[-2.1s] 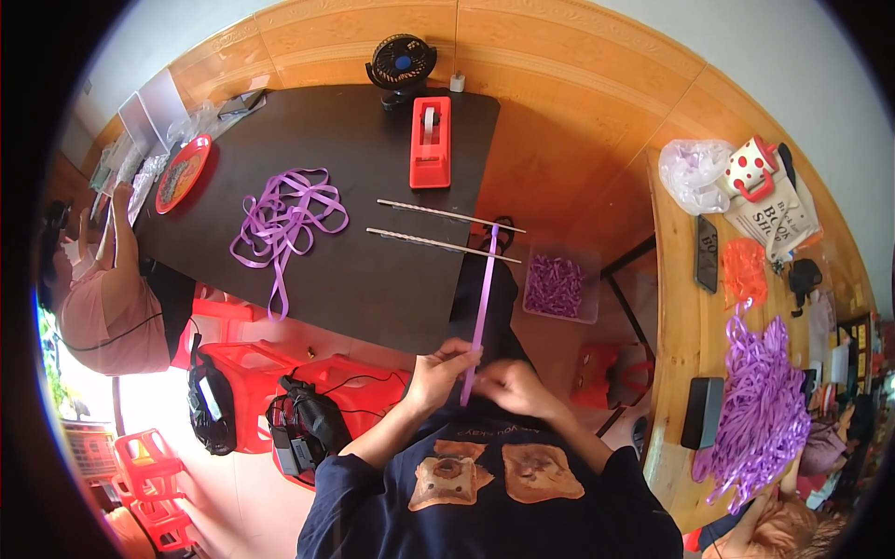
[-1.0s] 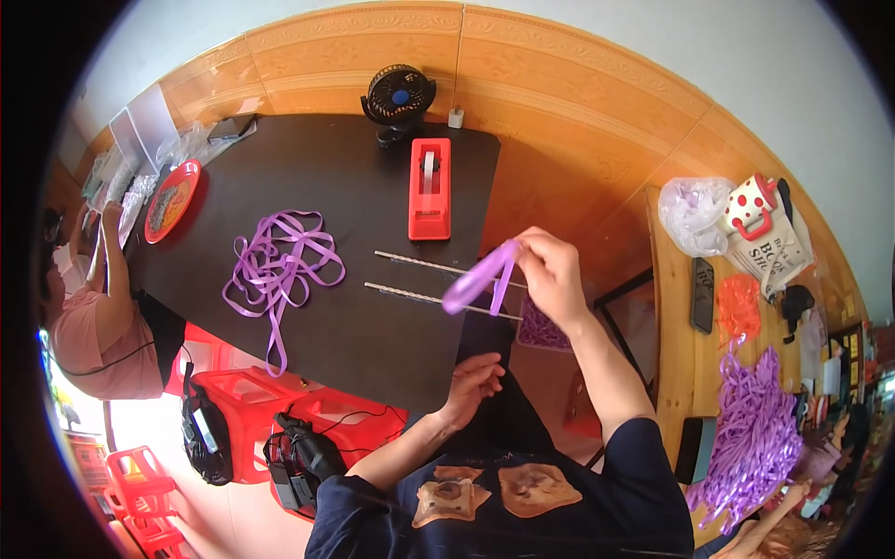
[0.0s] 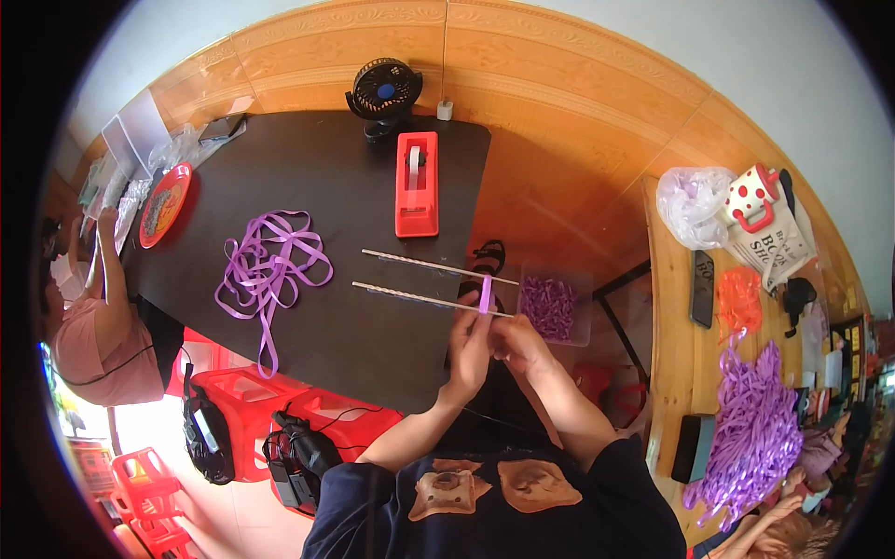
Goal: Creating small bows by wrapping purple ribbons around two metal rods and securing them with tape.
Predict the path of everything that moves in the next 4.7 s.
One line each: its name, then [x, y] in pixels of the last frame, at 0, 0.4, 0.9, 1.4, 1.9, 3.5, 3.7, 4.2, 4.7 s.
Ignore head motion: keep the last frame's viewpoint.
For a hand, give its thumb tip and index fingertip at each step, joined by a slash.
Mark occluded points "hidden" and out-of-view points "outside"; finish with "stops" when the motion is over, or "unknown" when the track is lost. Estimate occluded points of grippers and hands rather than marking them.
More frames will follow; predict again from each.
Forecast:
purple ribbon loop: [485, 296] [480, 319] [480, 326] [481, 322] [481, 320] [480, 293] stops
left hand: [486, 315]/[492, 308] [475, 368]/[486, 366] [469, 386]/[475, 383] [470, 393]/[474, 397] [473, 387]/[475, 373] [488, 313]/[485, 296] [492, 320]/[491, 314] [453, 296]/[489, 309] [455, 293]/[494, 309]
right hand: [489, 325]/[483, 335] [508, 347]/[507, 335] [483, 366]/[479, 358] [479, 374]/[475, 368] [490, 335]/[484, 326] [480, 318]/[473, 320] [480, 317]/[471, 321] [503, 329]/[495, 331] [433, 195]/[432, 203]

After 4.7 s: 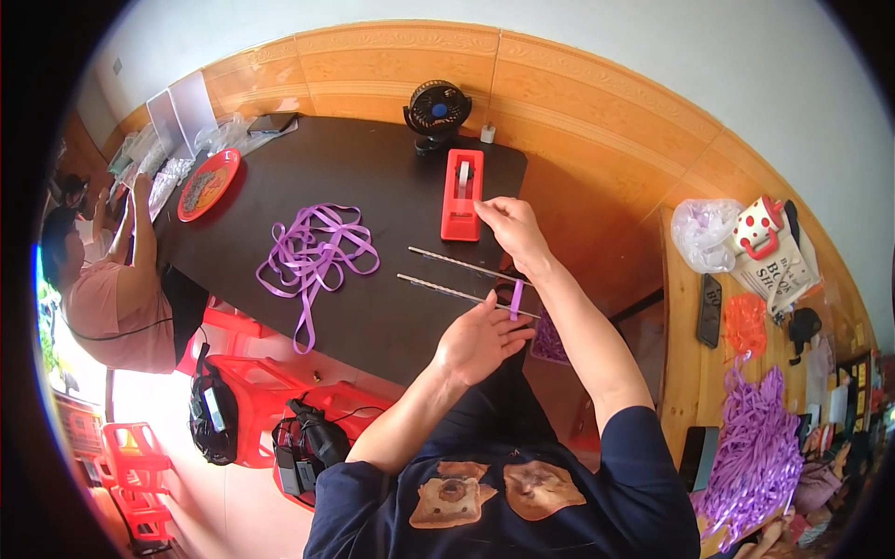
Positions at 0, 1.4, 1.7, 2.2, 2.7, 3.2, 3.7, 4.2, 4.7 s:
piece of clear tape: hidden hidden hidden hidden [476, 233] [517, 289] [514, 294] [510, 298] hidden
left hand: [490, 293]/[522, 313] [497, 301]/[522, 309] [499, 305]/[525, 312] [503, 307]/[522, 312] [504, 311]/[524, 314] [506, 314]/[520, 313] [504, 318]/[520, 314] [504, 320]/[518, 314] [508, 324]/[518, 313]
right hand: [477, 206]/[475, 214] [470, 242]/[478, 246] [468, 238]/[475, 247] [471, 227]/[481, 245] [482, 239]/[497, 251] [519, 294]/[537, 302] [514, 297]/[535, 306] [508, 303]/[531, 308] [509, 290]/[534, 308]

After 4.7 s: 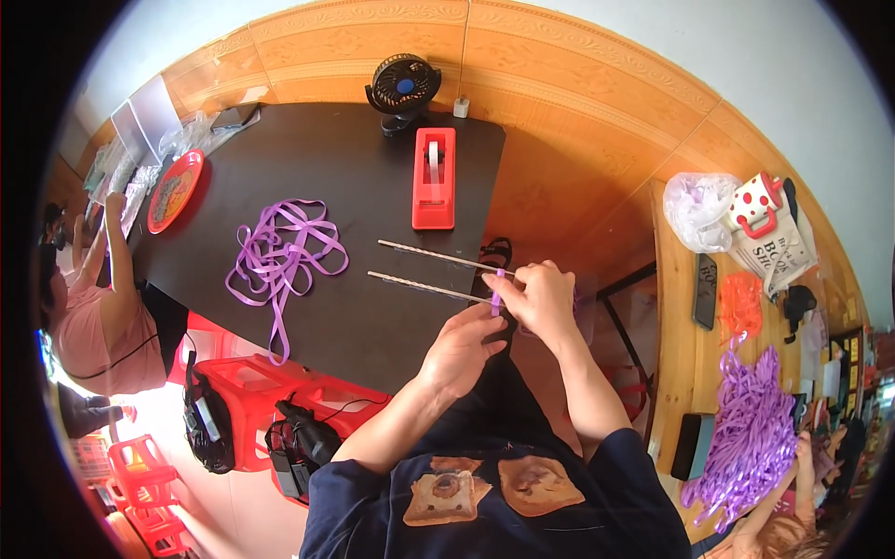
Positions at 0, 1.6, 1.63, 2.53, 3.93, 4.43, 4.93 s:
right hand: [491, 280]/[520, 298] [505, 282]/[519, 296] [505, 282]/[519, 295] [505, 290]/[525, 292] [500, 282]/[511, 249] [502, 283]/[498, 252] [516, 280]/[513, 259]

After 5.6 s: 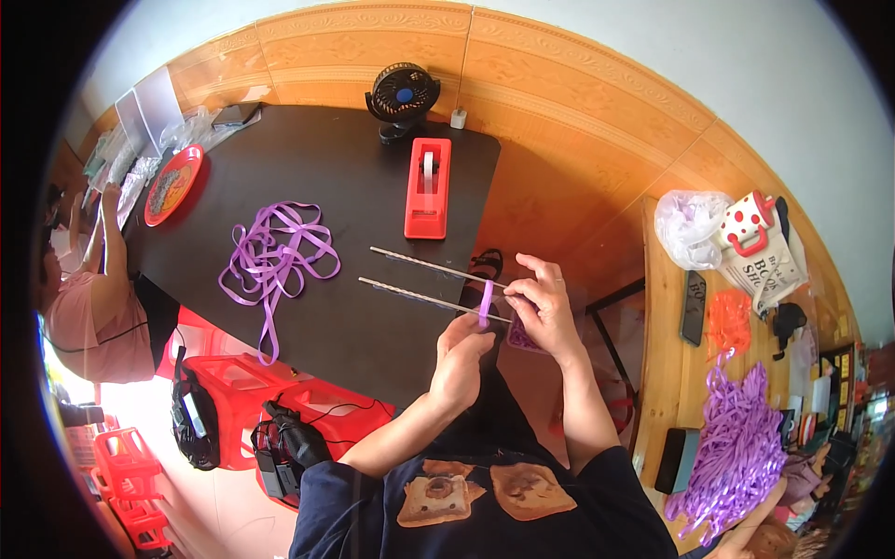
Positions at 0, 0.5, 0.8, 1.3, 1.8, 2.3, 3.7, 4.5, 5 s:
right hand: [515, 300]/[514, 290] [509, 310]/[515, 305] [506, 313]/[506, 302] [519, 308]/[513, 297] [529, 298]/[531, 282] [519, 306]/[525, 288] [474, 293]/[478, 286] [475, 295]/[477, 291] [489, 300]/[489, 296]

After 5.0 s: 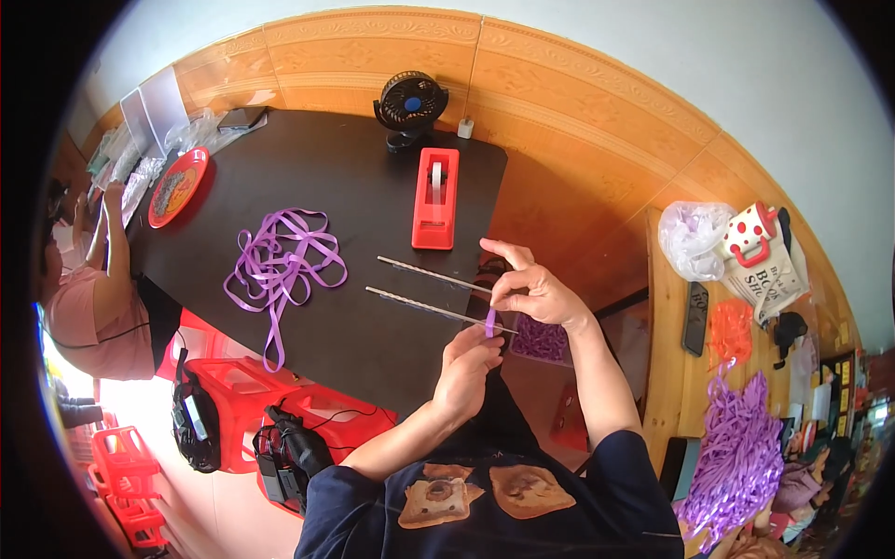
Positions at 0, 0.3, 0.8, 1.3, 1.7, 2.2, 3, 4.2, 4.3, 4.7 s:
left hand: [491, 350]/[493, 329] [488, 351]/[493, 329] [488, 354]/[490, 330] [489, 353]/[494, 328] [491, 352]/[495, 327] [489, 348]/[495, 327] [488, 346]/[491, 324] [376, 310]/[376, 288] [357, 298]/[355, 271] [460, 380]/[471, 370]
right hand: [497, 310]/[496, 307] [506, 320]/[505, 312] [525, 304]/[525, 284] [516, 312]/[521, 296] [512, 302]/[511, 288] [514, 293]/[511, 283] [491, 299]/[499, 273] [494, 358]/[488, 340] [488, 363]/[482, 345] [460, 371]/[444, 343]

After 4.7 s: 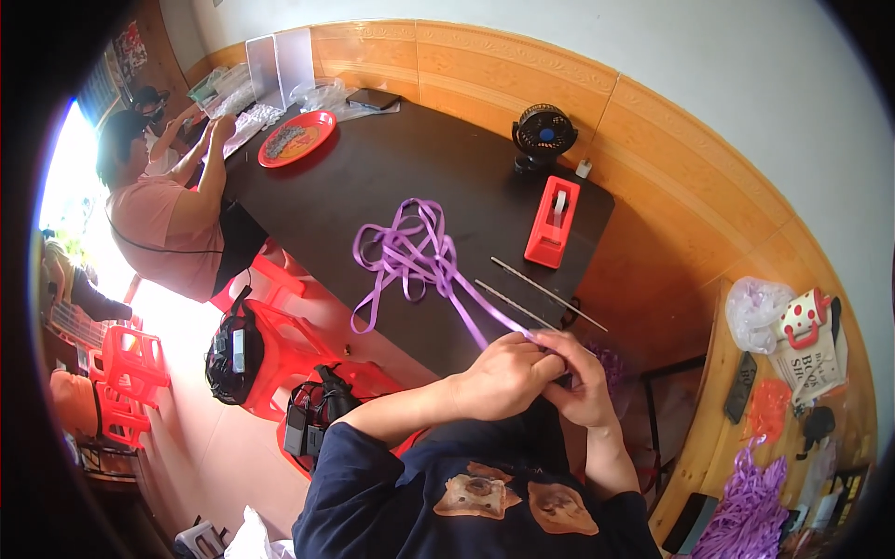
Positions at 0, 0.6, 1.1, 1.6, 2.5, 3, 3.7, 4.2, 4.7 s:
purple ribbon loop: [492, 316] [579, 362] [548, 389] [549, 354] [587, 379] [621, 438] [648, 385] [633, 428] [566, 446]
small tangle of purple ribbons: [411, 254] [427, 264] [433, 265] [421, 244] [430, 243] [419, 257] stops
left hand: [541, 380]/[555, 372] [405, 259]/[406, 254] [483, 312]/[487, 295] [352, 145]/[363, 147] [424, 261]/[424, 248] [591, 423]/[593, 424] [613, 440]/[641, 393] [568, 436]/[576, 439] [560, 456]/[583, 429]
right hand: [543, 372]/[541, 342] [667, 406]/[652, 403] [596, 406]/[595, 399] [610, 399]/[608, 398] [646, 414]/[639, 416] [683, 421]/[666, 425] [628, 407]/[633, 404] [702, 395]/[688, 394] [580, 457]/[594, 429]

